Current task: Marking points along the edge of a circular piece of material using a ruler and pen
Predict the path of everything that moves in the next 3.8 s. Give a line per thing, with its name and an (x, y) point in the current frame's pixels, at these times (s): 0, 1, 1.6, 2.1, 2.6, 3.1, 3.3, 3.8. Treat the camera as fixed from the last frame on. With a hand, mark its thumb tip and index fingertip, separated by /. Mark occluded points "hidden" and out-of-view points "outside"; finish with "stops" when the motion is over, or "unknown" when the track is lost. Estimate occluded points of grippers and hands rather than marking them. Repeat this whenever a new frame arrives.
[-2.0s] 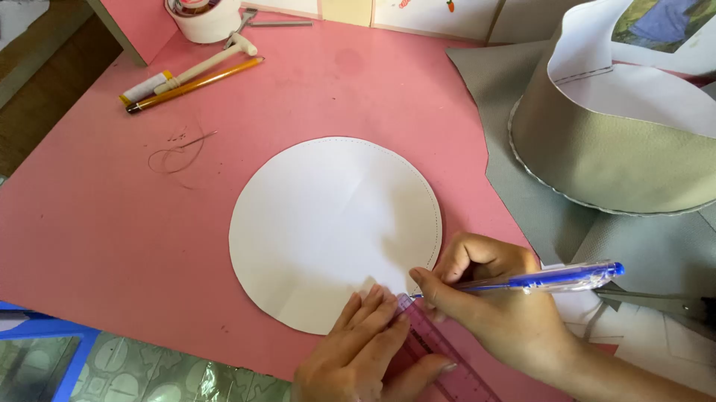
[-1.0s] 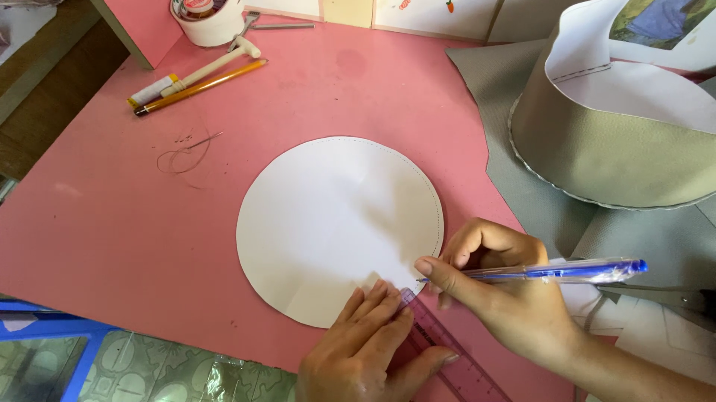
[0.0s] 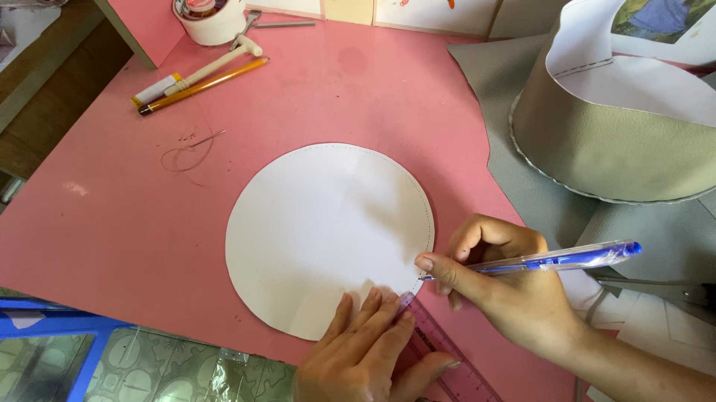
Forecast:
blue ballpoint pen: (530, 264) (523, 269) (517, 270) (519, 270) (515, 272) (513, 273) (513, 272) (534, 273)
pink transparent ruler: (445, 353) (467, 358) (464, 357) (464, 357) (462, 358) (459, 354) (459, 354) (453, 356)
left hand: (458, 351)/(410, 318) (475, 365)/(412, 316) (474, 368)/(410, 315) (470, 364)/(410, 317) (472, 368)/(410, 315) (469, 363)/(410, 312) (470, 362)/(410, 313) (466, 366)/(406, 314)
right hand: (422, 261)/(461, 277) (424, 263)/(467, 284) (423, 262)/(459, 285) (424, 263)/(462, 283) (420, 265)/(457, 287) (417, 266)/(451, 291) (417, 268)/(450, 289) (430, 265)/(475, 284)

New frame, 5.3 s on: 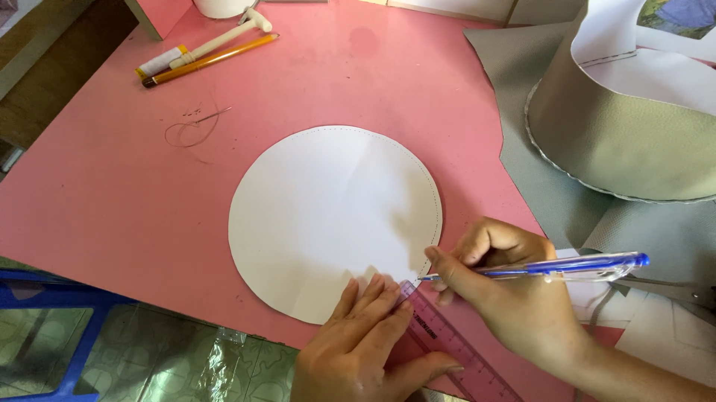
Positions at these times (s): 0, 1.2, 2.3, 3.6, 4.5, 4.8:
blue ballpoint pen: (534, 269) (522, 276) (523, 276) (518, 279) stops
pink transparent ruler: (453, 347) (448, 349) (443, 351) (441, 351) (437, 358) (433, 357)
left hand: (466, 356)/(412, 301) (457, 360)/(407, 308) (455, 368)/(405, 315) (453, 366)/(403, 314) (447, 373)/(401, 320) (444, 372)/(401, 318)
right hand: (430, 252)/(465, 279) (422, 263)/(450, 287) (420, 265)/(452, 288) (416, 271)/(444, 290) (417, 260)/(448, 285) (418, 261)/(450, 289)

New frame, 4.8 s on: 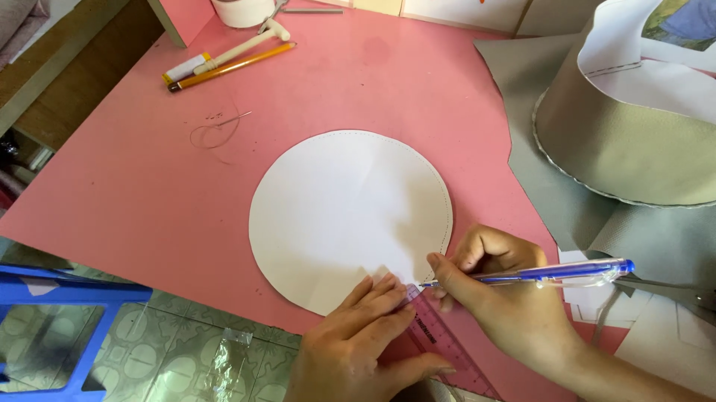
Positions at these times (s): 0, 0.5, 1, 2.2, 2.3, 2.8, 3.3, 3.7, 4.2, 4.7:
right hand: (431, 258)/(461, 284) (435, 256)/(463, 284) (431, 262)/(460, 289) (430, 259)/(461, 284) (431, 260)/(462, 285) (430, 261)/(461, 286) (424, 269)/(454, 293) (425, 266)/(455, 290) (428, 262)/(461, 288) (421, 269)/(455, 291)

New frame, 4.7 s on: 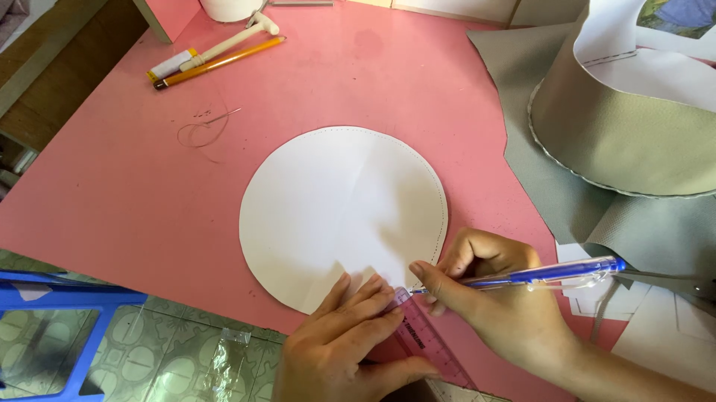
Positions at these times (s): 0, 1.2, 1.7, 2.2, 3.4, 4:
blue ballpoint pen: (517, 277) (513, 278) (504, 298) (564, 263) (530, 264) (530, 265)
pink transparent ruler: (430, 351) (428, 353) (382, 334) (430, 346) (467, 342) (466, 340)
left hand: (444, 365)/(401, 316) (440, 367)/(401, 318) (363, 325)/(332, 260) (432, 365)/(375, 299) (481, 363)/(419, 302) (479, 360)/(419, 302)
right hand: (418, 267)/(452, 289) (415, 268)/(448, 291) (436, 274)/(444, 247) (538, 208)/(487, 208) (433, 250)/(465, 271) (433, 251)/(468, 276)

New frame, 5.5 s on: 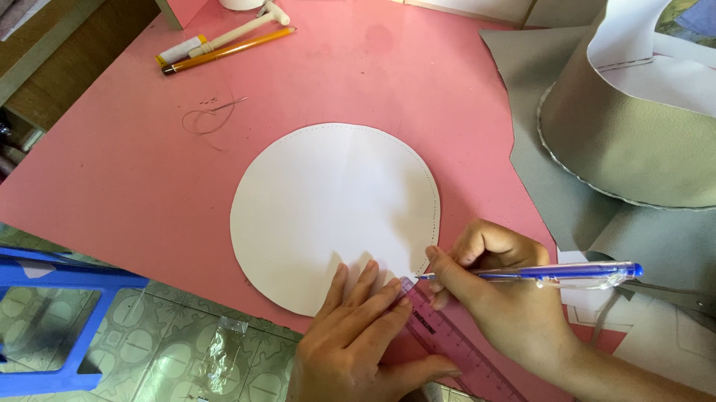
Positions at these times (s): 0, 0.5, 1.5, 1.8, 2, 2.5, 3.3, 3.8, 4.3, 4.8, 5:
blue ballpoint pen: (528, 274) (522, 277) (528, 280) (522, 280) (520, 281) (516, 282) (522, 277) (518, 281) (514, 282) (513, 283) (517, 278)
pink transparent ruler: (454, 344) (454, 346) (449, 349) (447, 349) (447, 349) (445, 350) (441, 350) stops
left hand: (465, 365)/(410, 298) (463, 365)/(414, 301) (458, 365)/(410, 306) (455, 366)/(404, 308) (454, 366)/(405, 305) (453, 366)/(405, 307) (452, 367)/(404, 312) (448, 369)/(403, 313) (447, 370)/(402, 314) (443, 370)/(402, 315) (447, 376)/(399, 316)
right hand: (430, 251)/(462, 280) (425, 257)/(459, 284) (427, 257)/(464, 289) (424, 260)/(458, 288) (423, 263)/(455, 288) (420, 264)/(450, 288) (425, 259)/(455, 286) (420, 265)/(454, 288) (417, 267)/(449, 288) (417, 269)/(444, 290) (419, 262)/(453, 285)

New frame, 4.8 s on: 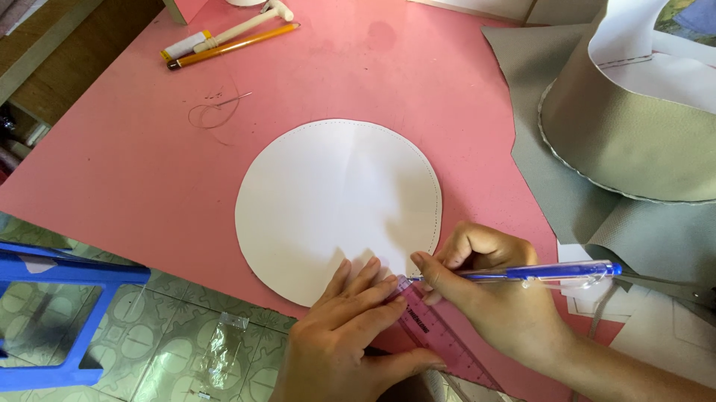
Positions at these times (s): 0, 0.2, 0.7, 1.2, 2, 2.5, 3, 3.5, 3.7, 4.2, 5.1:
blue ballpoint pen: (514, 274) (517, 269) (519, 266) (514, 281) (506, 285) (514, 277) (508, 282) (502, 289) (502, 288) (511, 286) (501, 290)
pink transparent ruler: (440, 339) (439, 340) (429, 342) (426, 344) (424, 344) (421, 347) (419, 347) (417, 347) (417, 347) stops
left hand: (444, 358)/(405, 305) (449, 364)/(402, 306) (442, 348)/(399, 308) (438, 346)/(400, 308) (436, 346)/(397, 311) (435, 354)/(393, 316) (430, 350)/(390, 312) (431, 355)/(390, 316) (431, 355)/(390, 316) (425, 358)/(386, 318) (425, 361)/(386, 320)
right hand: (419, 261)/(446, 281) (421, 254)/(455, 276) (425, 250)/(453, 275) (416, 260)/(449, 283) (411, 266)/(438, 289) (418, 259)/(450, 282) (414, 260)/(445, 285) (409, 267)/(442, 290) (409, 265)/(438, 291) (414, 261)/(444, 287) (407, 270)/(435, 294)

